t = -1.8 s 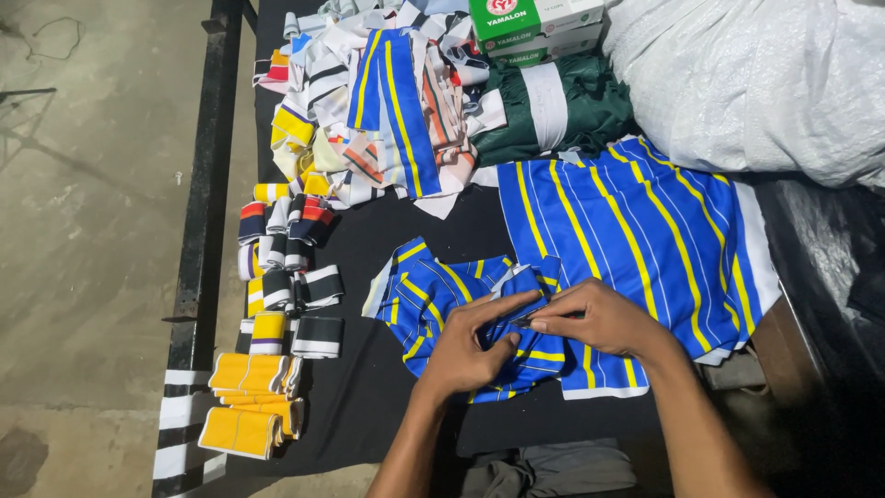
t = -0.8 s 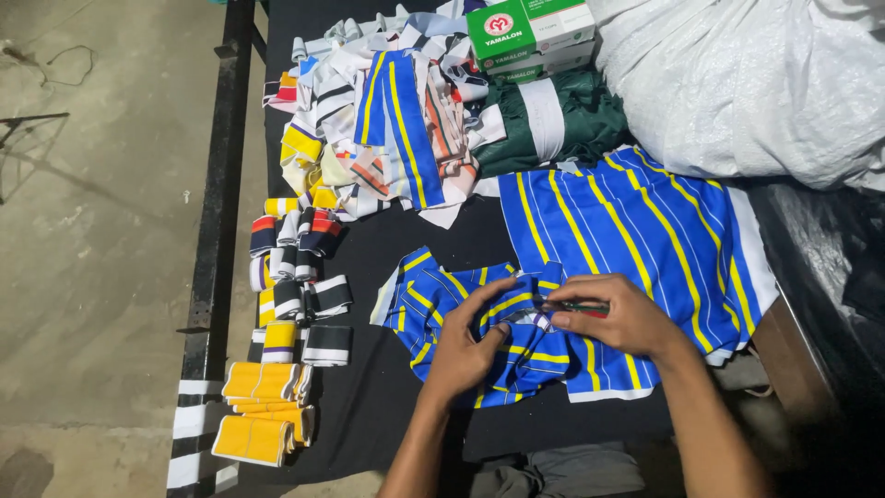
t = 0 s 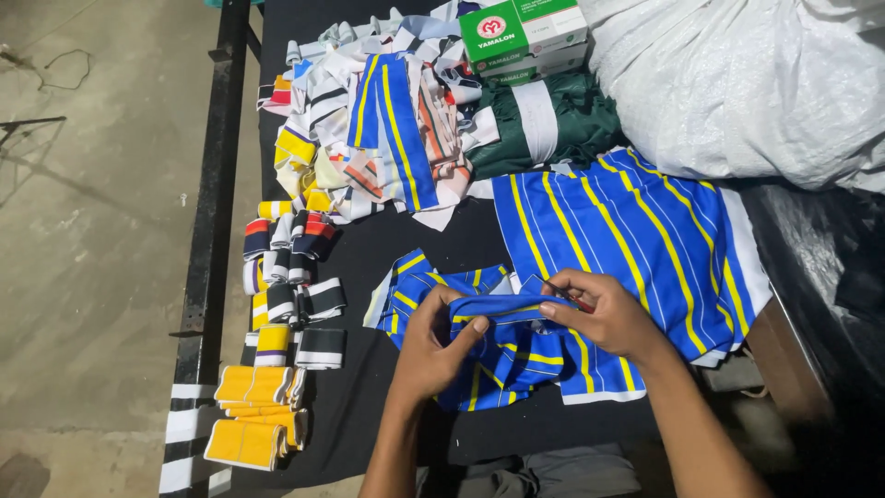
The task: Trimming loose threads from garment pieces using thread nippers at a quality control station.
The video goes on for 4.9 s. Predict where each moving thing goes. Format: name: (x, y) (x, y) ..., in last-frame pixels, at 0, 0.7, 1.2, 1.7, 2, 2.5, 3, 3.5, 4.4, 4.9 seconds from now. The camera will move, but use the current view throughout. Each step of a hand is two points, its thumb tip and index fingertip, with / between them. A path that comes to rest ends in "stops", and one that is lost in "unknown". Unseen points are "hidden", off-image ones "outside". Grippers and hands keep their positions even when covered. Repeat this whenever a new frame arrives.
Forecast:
red-handled thread nippers: (570, 296) (567, 285) (544, 290) (547, 293) (548, 301) (547, 323) stops
left hand: (483, 322)/(469, 317) (507, 326)/(507, 301) (495, 313)/(508, 298) (506, 313)/(511, 301) (498, 315)/(498, 292) (498, 318)/(500, 292) (500, 325)/(505, 298) (502, 328)/(509, 301) (509, 331)/(517, 304) (512, 332)/(518, 305)
right hand: (544, 311)/(537, 300) (542, 288)/(541, 269) (522, 293)/(518, 281) (523, 291)/(518, 281) (524, 308)/(520, 279) (526, 332)/(515, 314) stops

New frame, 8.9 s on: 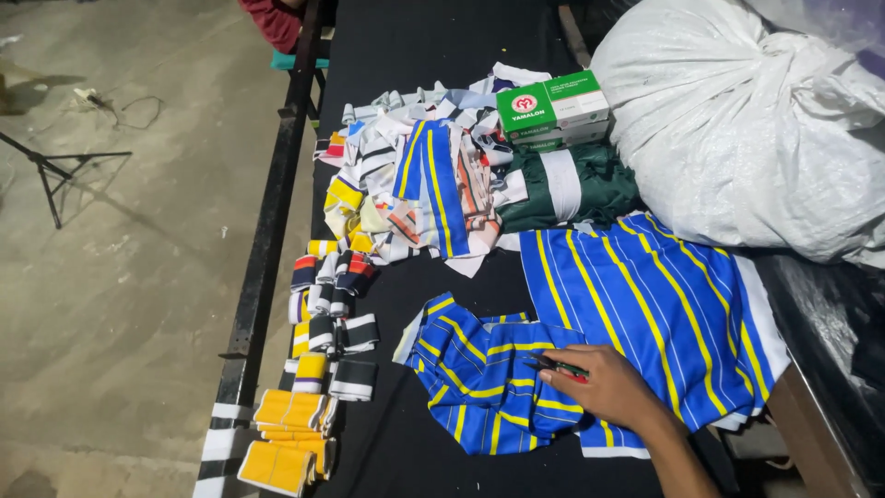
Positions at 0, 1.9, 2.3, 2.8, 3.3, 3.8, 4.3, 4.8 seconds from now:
red-handled thread nippers: (561, 368) (563, 343) (581, 335) (584, 325) (596, 317) (592, 329) (557, 368) (561, 364)
right hand: (542, 376)/(541, 356) (544, 353)/(547, 322) (568, 337)/(561, 315) (568, 334)/(560, 326) (576, 320)/(567, 315) (573, 333)/(567, 313) (538, 373)/(522, 362) (542, 375)/(534, 363)

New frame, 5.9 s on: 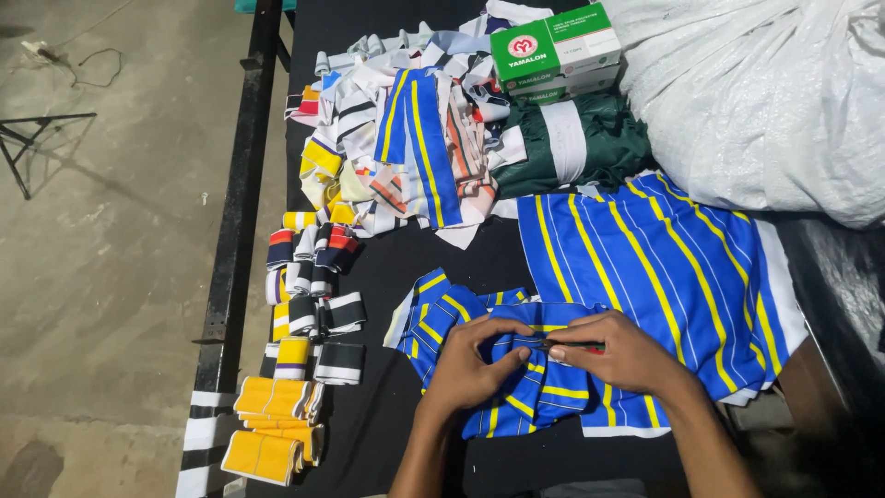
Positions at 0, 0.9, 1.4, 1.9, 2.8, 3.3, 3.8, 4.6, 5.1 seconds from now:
right hand: (551, 357)/(541, 339) (553, 355)/(541, 341) (549, 355)/(536, 344) (553, 353)/(538, 344) (554, 357)/(541, 347) (553, 355)/(542, 358) (553, 356)/(540, 353) (548, 358)/(532, 346) (548, 358)/(533, 354)

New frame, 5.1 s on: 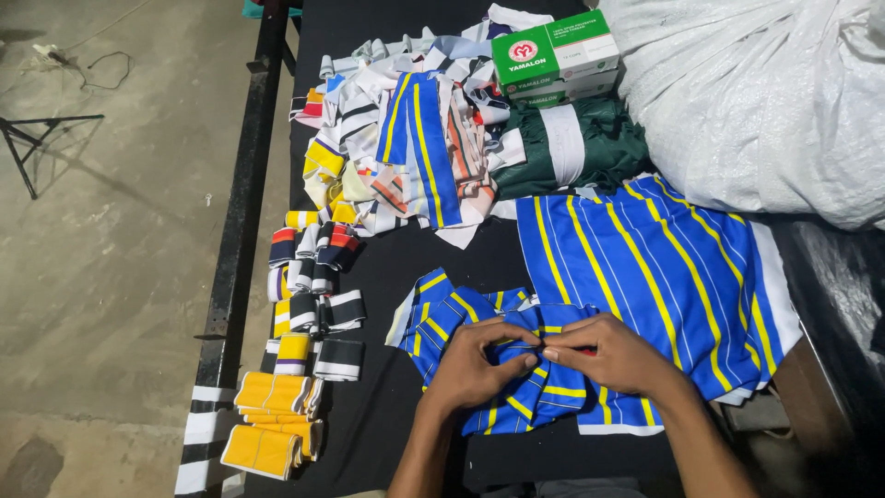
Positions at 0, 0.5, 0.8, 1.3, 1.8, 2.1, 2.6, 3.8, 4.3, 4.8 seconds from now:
red-handled thread nippers: (567, 347) (566, 347) (566, 348) (565, 349) (565, 343) (572, 336) (573, 326) (578, 323) (569, 348) (570, 347)
left hand: (537, 358)/(539, 342) (538, 359)/(541, 343) (539, 360)/(540, 346) (538, 360)/(541, 344) (526, 352)/(536, 334) (509, 331)/(515, 310) (517, 345)/(519, 325) (520, 343)/(528, 336) (523, 347)/(527, 329) (526, 353)/(533, 337)
right hand: (546, 356)/(531, 353) (546, 358)/(532, 346) (544, 358)/(537, 363) (542, 358)/(535, 363) (554, 354)/(542, 343) (556, 343)/(538, 329) (548, 337)/(539, 327) (556, 331)/(539, 315) (550, 358)/(538, 344) (549, 356)/(539, 342)

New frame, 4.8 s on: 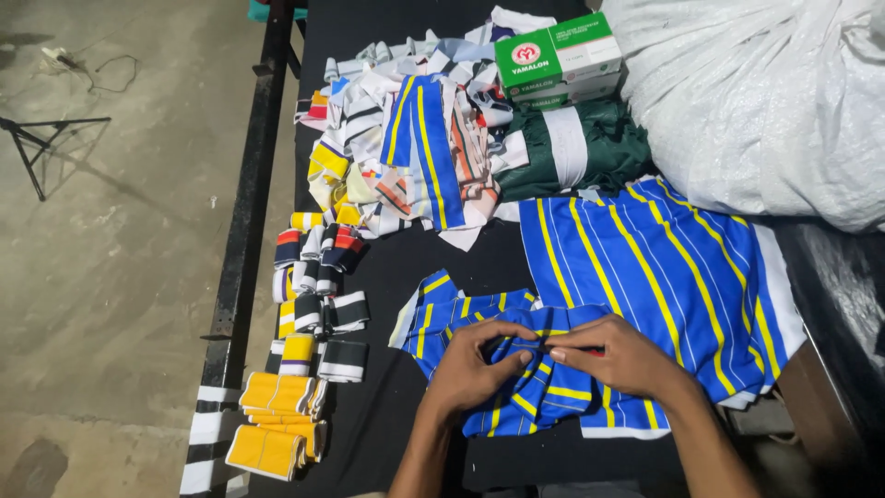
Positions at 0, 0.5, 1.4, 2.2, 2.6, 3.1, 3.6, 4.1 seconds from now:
right hand: (552, 358)/(542, 344) (553, 358)/(540, 347) (549, 360)/(538, 353) (547, 359)/(549, 369) stops

